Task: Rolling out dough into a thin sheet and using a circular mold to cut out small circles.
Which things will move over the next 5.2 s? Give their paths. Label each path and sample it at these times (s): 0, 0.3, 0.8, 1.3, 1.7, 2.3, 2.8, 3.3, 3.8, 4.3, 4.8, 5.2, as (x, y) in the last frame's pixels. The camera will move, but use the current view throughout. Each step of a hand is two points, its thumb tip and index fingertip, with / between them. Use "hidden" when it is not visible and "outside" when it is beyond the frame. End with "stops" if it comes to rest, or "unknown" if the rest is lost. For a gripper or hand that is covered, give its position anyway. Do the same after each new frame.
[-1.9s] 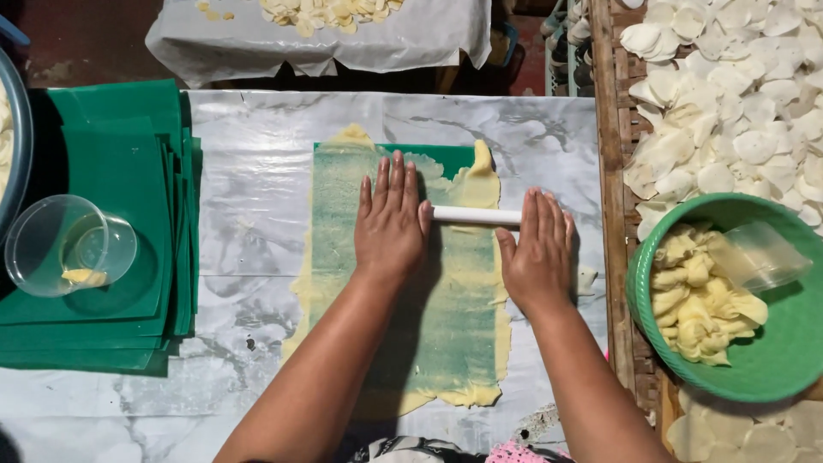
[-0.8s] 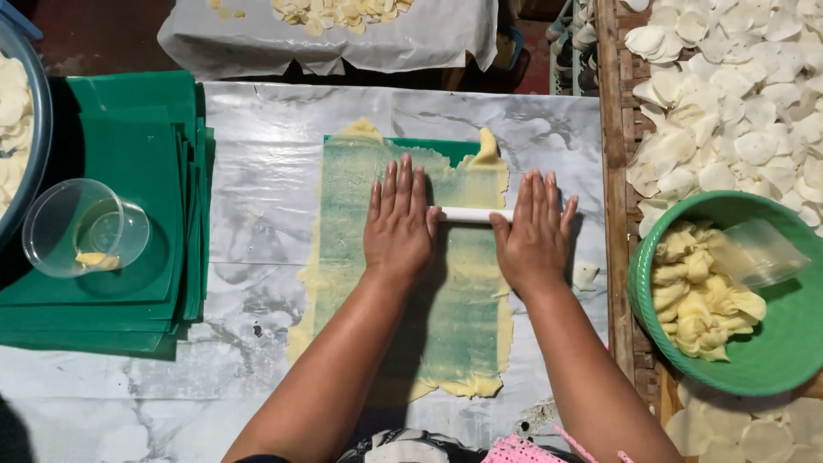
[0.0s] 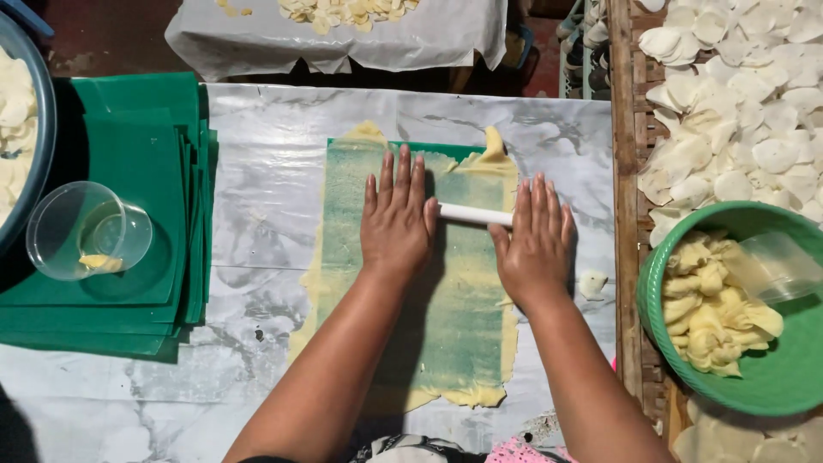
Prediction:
white rolling pin: (475, 215) (469, 192) (461, 176) (466, 184) (456, 151) (468, 181) (465, 191) (464, 197) (479, 149) (477, 150) (478, 152) (485, 171)
small scrap of yellow dough: (491, 148) (491, 148) (491, 148) (491, 148) (491, 148) (485, 141) (506, 93) (462, 155) (472, 151) stops
left hand: (430, 200)/(415, 157) (427, 168)/(412, 126) (420, 122)/(398, 80) (420, 150)/(408, 109) (406, 83)/(384, 41) (419, 152)/(403, 108) (425, 177)/(418, 136) (424, 187)/(419, 147) (430, 130)/(420, 96) (430, 126)/(416, 88) (435, 128)/(422, 90) (435, 167)/(422, 126)
right hand: (494, 226)/(528, 184) (488, 178)/(521, 137) (484, 134)/(526, 93) (486, 174)/(517, 133) (473, 99)/(506, 56) (490, 134)/(512, 126) (518, 83)/(523, 79) (477, 184)/(485, 158) (488, 156)/(500, 123) (489, 129)/(519, 97) (495, 124)/(523, 90) (498, 176)/(518, 138)

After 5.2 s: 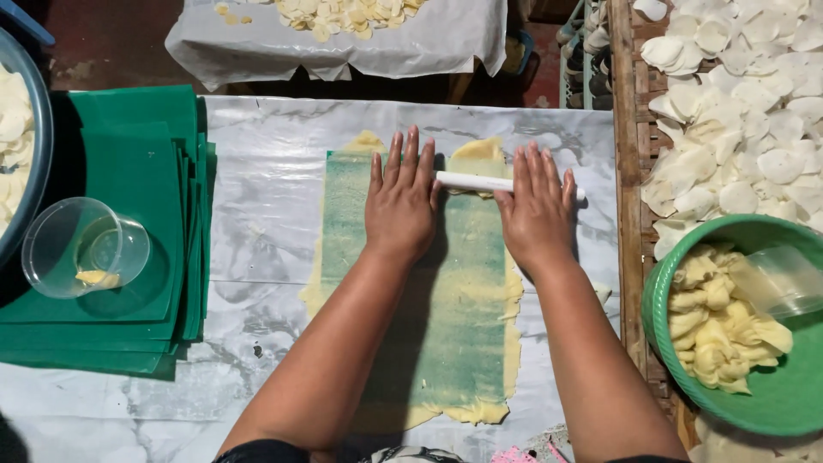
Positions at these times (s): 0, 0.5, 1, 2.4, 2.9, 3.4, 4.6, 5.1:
white rolling pin: (487, 184) (486, 167) (477, 189) (471, 211) (467, 182) (465, 182) (425, 188) (421, 187)
left hand: (437, 180)/(423, 139) (442, 160)/(427, 118) (424, 176)/(412, 149) (417, 208)/(412, 178) (423, 145)/(403, 107) (423, 141)/(407, 105) (374, 161)/(354, 127) (373, 151)/(350, 109)
right hand: (501, 189)/(522, 150) (495, 164)/(526, 126) (503, 211)/(501, 177) (498, 229)/(501, 197) (492, 148)/(515, 111) (490, 149)/(513, 113) (437, 164)/(454, 122) (433, 153)/(458, 107)

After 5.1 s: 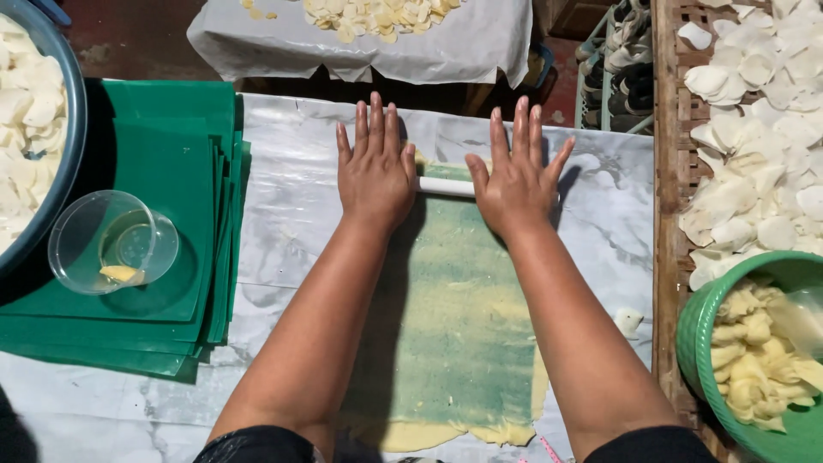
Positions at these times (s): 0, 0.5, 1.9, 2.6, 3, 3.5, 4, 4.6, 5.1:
white rolling pin: (454, 188) (452, 180) (495, 320) (519, 265) (513, 218) (515, 195) (511, 160) (485, 286) (482, 309)
left hand: (408, 148)/(388, 103) (406, 140)/(390, 100) (452, 328)/(436, 280) (462, 261)/(448, 217) (470, 162)/(452, 115) (478, 175)/(460, 128) (465, 84)/(432, 37) (411, 243)/(387, 196) (441, 262)/(420, 214)
right hand: (470, 154)/(498, 109) (470, 156)/(494, 115) (518, 343)/(553, 300) (530, 285)/(559, 245) (536, 180)/(561, 143) (536, 189)/(571, 149) (537, 167)/(560, 151) (542, 301)/(546, 278) (523, 267)/(545, 224)

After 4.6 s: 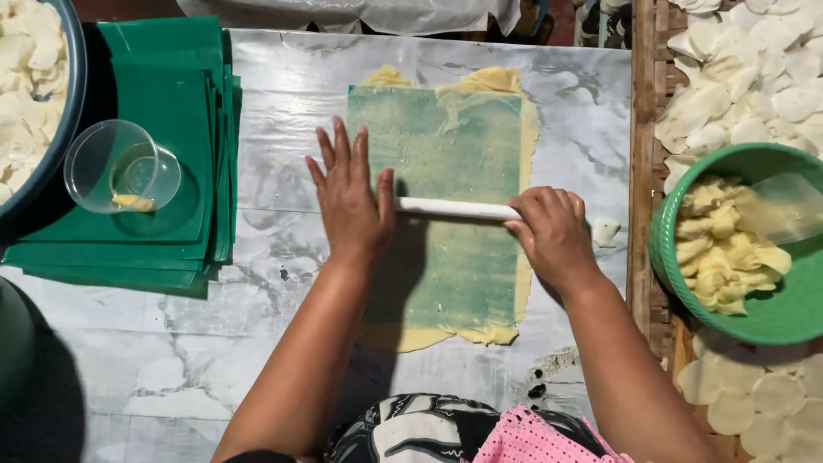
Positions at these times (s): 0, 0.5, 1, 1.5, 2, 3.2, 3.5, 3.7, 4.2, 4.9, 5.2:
white rolling pin: (457, 208) (461, 240) (462, 273) (463, 304) (463, 352) (396, 252) (399, 283) (401, 282) (394, 313) (396, 347) (395, 374)
left hand: (385, 172)/(359, 129) (419, 196)/(396, 154) (420, 262)/(405, 221) (417, 266)/(400, 222) (414, 360)/(403, 320) (345, 201)/(324, 163) (339, 260)/(318, 218) (332, 222)/(303, 181) (335, 290)/(310, 250) (331, 325)/(314, 286) (333, 371)/(324, 334)
right hand: (514, 223)/(514, 199) (496, 197)/(514, 154) (501, 250)/(524, 211) (500, 269)/(513, 229) (512, 371)/(523, 332) (428, 230)/(449, 185) (419, 298)/(446, 246) (446, 237)/(469, 198) (432, 306)/(451, 260) (443, 336)/(453, 292) (447, 412)/(444, 372)

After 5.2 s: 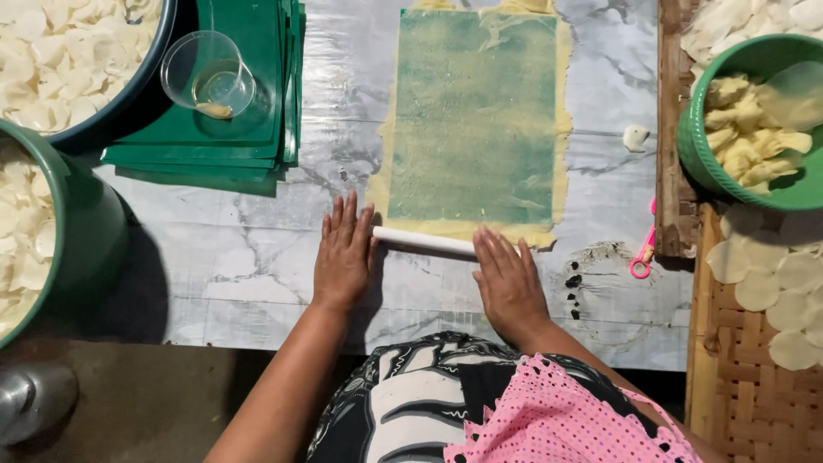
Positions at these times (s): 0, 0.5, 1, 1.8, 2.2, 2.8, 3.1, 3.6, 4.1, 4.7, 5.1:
white rolling pin: (431, 240) (492, 198) (494, 221) (485, 268) (479, 268) (468, 289) (464, 297) stops
small translucent plastic cup mold: (795, 95) (795, 95) (795, 95) (784, 85) (750, 85) (534, 191) (542, 197) (533, 195) (526, 195) (524, 199) (547, 160)
left hand: (375, 239)/(369, 205) (454, 168)/(438, 126) (454, 219)/(449, 185) (437, 257)/(448, 246) (435, 266)/(439, 247) (426, 274)/(435, 263) (421, 283)/(429, 271) (423, 285)/(431, 270) (423, 288)/(432, 274) (424, 290)/(431, 274) (427, 295)/(432, 275)
right hand: (477, 274)/(477, 235) (524, 209)/(530, 165) (525, 255)/(541, 208) (758, 104)/outside (730, 110)/(794, 57) (522, 216)/(561, 171) (525, 221)/(587, 153) (519, 217)/(555, 156) (525, 173)/(525, 175) (514, 179)/(523, 181) (532, 162)/(560, 136)

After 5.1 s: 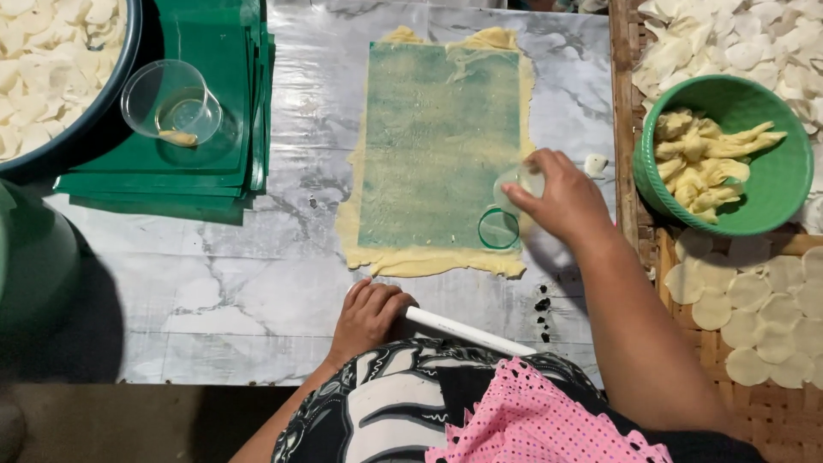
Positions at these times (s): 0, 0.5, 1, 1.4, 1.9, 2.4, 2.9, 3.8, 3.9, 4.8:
white rolling pin: (444, 324) (440, 318) (439, 317) (440, 316) (439, 317) (437, 317) (437, 317) (433, 312) stops
small translucent plastic cup mold: (518, 188) (511, 181) (504, 181) (507, 146) (504, 148) (509, 145) (507, 110) (510, 65) (513, 65) (480, 48)
right hand: (504, 189)/(529, 164) (488, 183)/(514, 164) (485, 181)/(509, 162) (494, 137)/(519, 123) (488, 144)/(513, 128) (493, 127)/(519, 119) (491, 99)/(516, 88) (500, 47)/(525, 39) (499, 47)/(521, 43) (470, 16)/(490, 22)

